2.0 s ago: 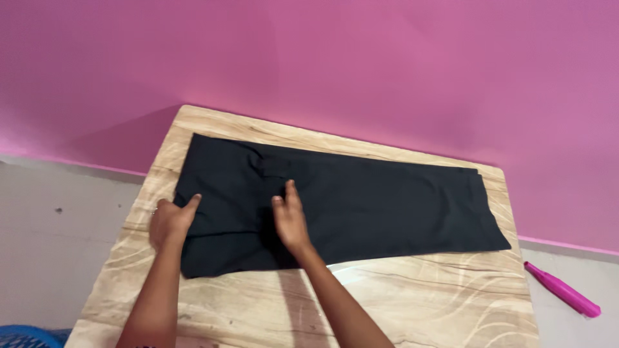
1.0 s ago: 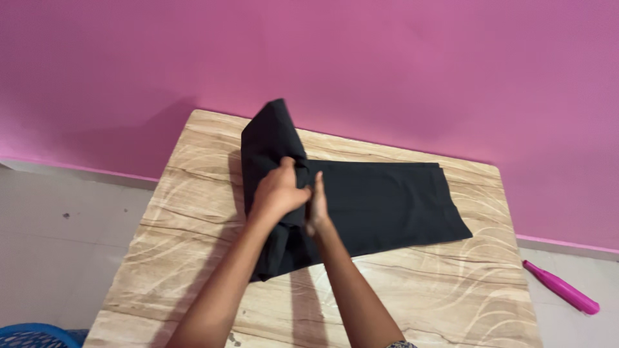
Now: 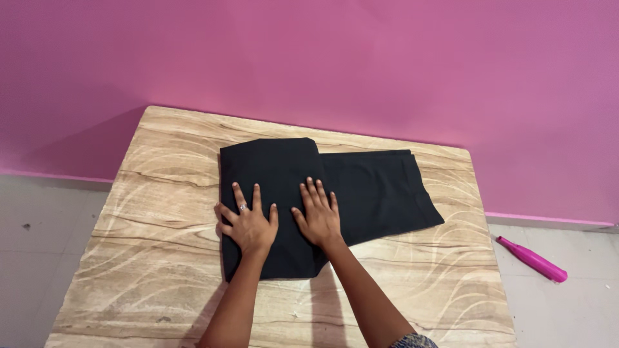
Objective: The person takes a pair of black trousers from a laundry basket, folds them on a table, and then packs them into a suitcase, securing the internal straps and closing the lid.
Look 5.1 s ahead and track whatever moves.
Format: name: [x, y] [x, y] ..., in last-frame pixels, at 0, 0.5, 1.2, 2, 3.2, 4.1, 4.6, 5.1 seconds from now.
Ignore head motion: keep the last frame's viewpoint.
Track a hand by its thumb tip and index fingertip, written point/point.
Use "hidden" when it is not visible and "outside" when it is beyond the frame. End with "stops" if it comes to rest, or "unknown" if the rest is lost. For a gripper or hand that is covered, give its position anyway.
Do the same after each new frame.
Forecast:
black trousers: [300, 195] [295, 202] [310, 214] [328, 221] [314, 208] [310, 245] [314, 248] [315, 249]
left hand: [274, 207]/[255, 185] [248, 204]/[240, 206] [339, 192]/[315, 190] [300, 204]/[289, 204] [278, 209]/[268, 187] [296, 204]/[289, 175] [298, 205]/[296, 179] [300, 201]/[298, 187]
right hand: [295, 209]/[306, 183] [295, 212]/[310, 186] [349, 178]/[329, 182] [367, 201]/[374, 205] [364, 203]/[367, 193] [333, 208]/[339, 180] [338, 177]/[344, 180] [329, 201]/[332, 191]

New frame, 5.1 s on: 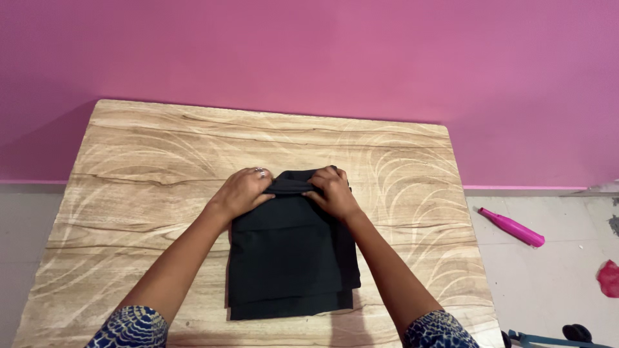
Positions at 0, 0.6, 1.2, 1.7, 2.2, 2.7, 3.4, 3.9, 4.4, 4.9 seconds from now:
black trousers: [291, 247] [292, 253] [290, 250] [212, 200] [215, 182] [225, 176] [221, 178] [220, 174] [224, 178] [232, 183]
left hand: [273, 197]/[269, 183] [284, 206]/[289, 181] [271, 205]/[236, 179] [277, 178]/[285, 161] [238, 233]/[235, 198] [214, 222]/[215, 207] [200, 228]/[204, 206] [205, 232]/[200, 209] [194, 252]/[195, 231] [173, 220]/[177, 209]
right hand: [304, 195]/[308, 184] [308, 191]/[297, 183] [298, 206]/[304, 177] [271, 227]/[276, 237] [281, 226]/[266, 190] [267, 219]/[267, 203] [254, 227]/[253, 202] [262, 218]/[260, 199] [270, 214]/[261, 211] [249, 245]/[250, 241]

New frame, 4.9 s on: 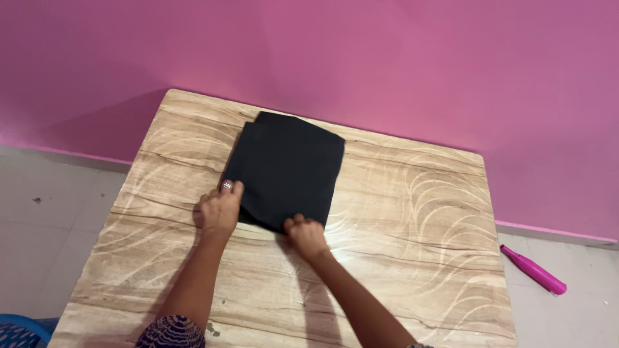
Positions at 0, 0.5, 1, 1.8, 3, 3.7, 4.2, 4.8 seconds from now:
black trousers: [284, 172] [289, 179] [292, 195] [286, 201] [286, 215] [283, 218] [288, 214] [288, 209]
left hand: [230, 196]/[234, 187] [243, 183]/[209, 186] [250, 177]/[225, 185] [242, 176]/[236, 192] [244, 167]/[239, 173] [240, 170]/[229, 180] [243, 185]/[236, 198] [249, 196]/[231, 203]
right hand: [290, 232]/[292, 228] [289, 207]/[297, 188] [317, 184]/[337, 171] [314, 196]/[343, 200] [337, 179]/[337, 179] [311, 179]/[339, 181] [318, 186]/[340, 201] [324, 206]/[352, 200]

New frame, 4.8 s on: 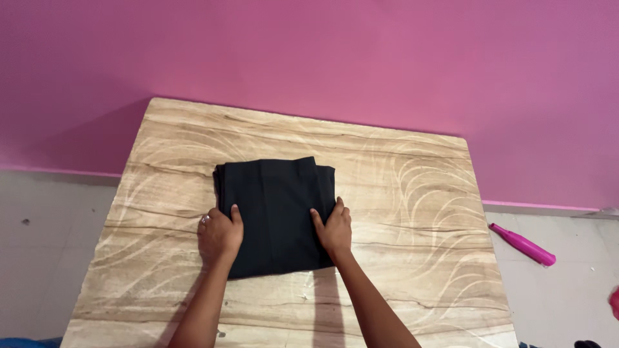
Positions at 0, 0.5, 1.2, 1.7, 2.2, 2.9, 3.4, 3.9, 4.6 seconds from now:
black trousers: [276, 217] [280, 227] [304, 245] [420, 292] outside outside outside outside outside
left hand: [235, 207]/[218, 216] [238, 205]/[231, 207] [270, 219]/[246, 202] [391, 255]/[382, 247] [489, 323]/[465, 303] outside outside outside outside
right hand: [312, 210]/[339, 201] [318, 194]/[331, 192] [341, 238]/[357, 247] [472, 300]/[494, 297] outside outside outside outside outside

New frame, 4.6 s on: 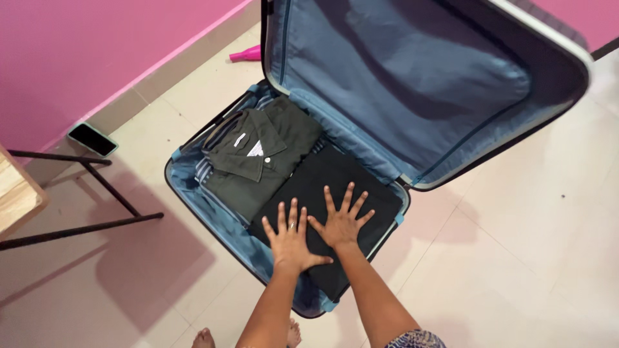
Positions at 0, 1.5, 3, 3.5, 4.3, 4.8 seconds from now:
black trousers: [327, 213] [320, 224] hidden hidden hidden hidden
dark hard-shell suitcase: [348, 145] [348, 145] [2, 220] [17, 221] [11, 223] [8, 221]
left hand: [332, 264]/[302, 206] [287, 233]/[273, 199] outside/[58, 152] outside/[27, 197] [6, 168]/[5, 155] [23, 144]/[24, 115]
right hand: [308, 219]/[326, 188] [331, 166]/[340, 147] [117, 262]/[142, 238] outside/[7, 228] [110, 229]/[145, 204] [162, 236]/[211, 232]

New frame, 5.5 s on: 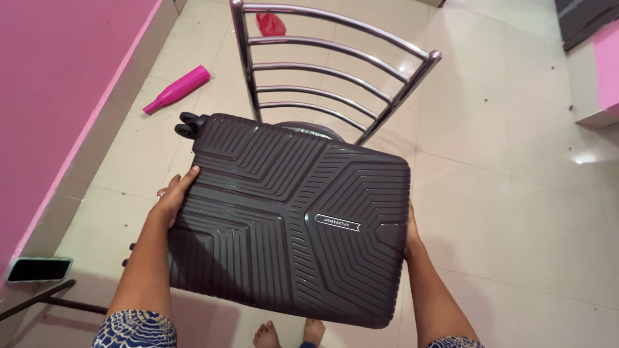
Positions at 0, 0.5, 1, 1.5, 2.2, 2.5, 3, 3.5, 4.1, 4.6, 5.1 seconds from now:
dark hard-shell suitcase: [290, 217] [298, 222] [289, 227] [290, 220] [287, 226] [287, 231] [280, 217] [205, 207] [171, 301] outside outside
left hand: [197, 170]/[180, 179] [194, 173]/[201, 180] [184, 191]/[192, 204] [178, 191]/[188, 199] [173, 203]/[185, 213] [173, 223]/[181, 228] [162, 238]/[178, 245] [112, 294]/[136, 289] outside outside outside

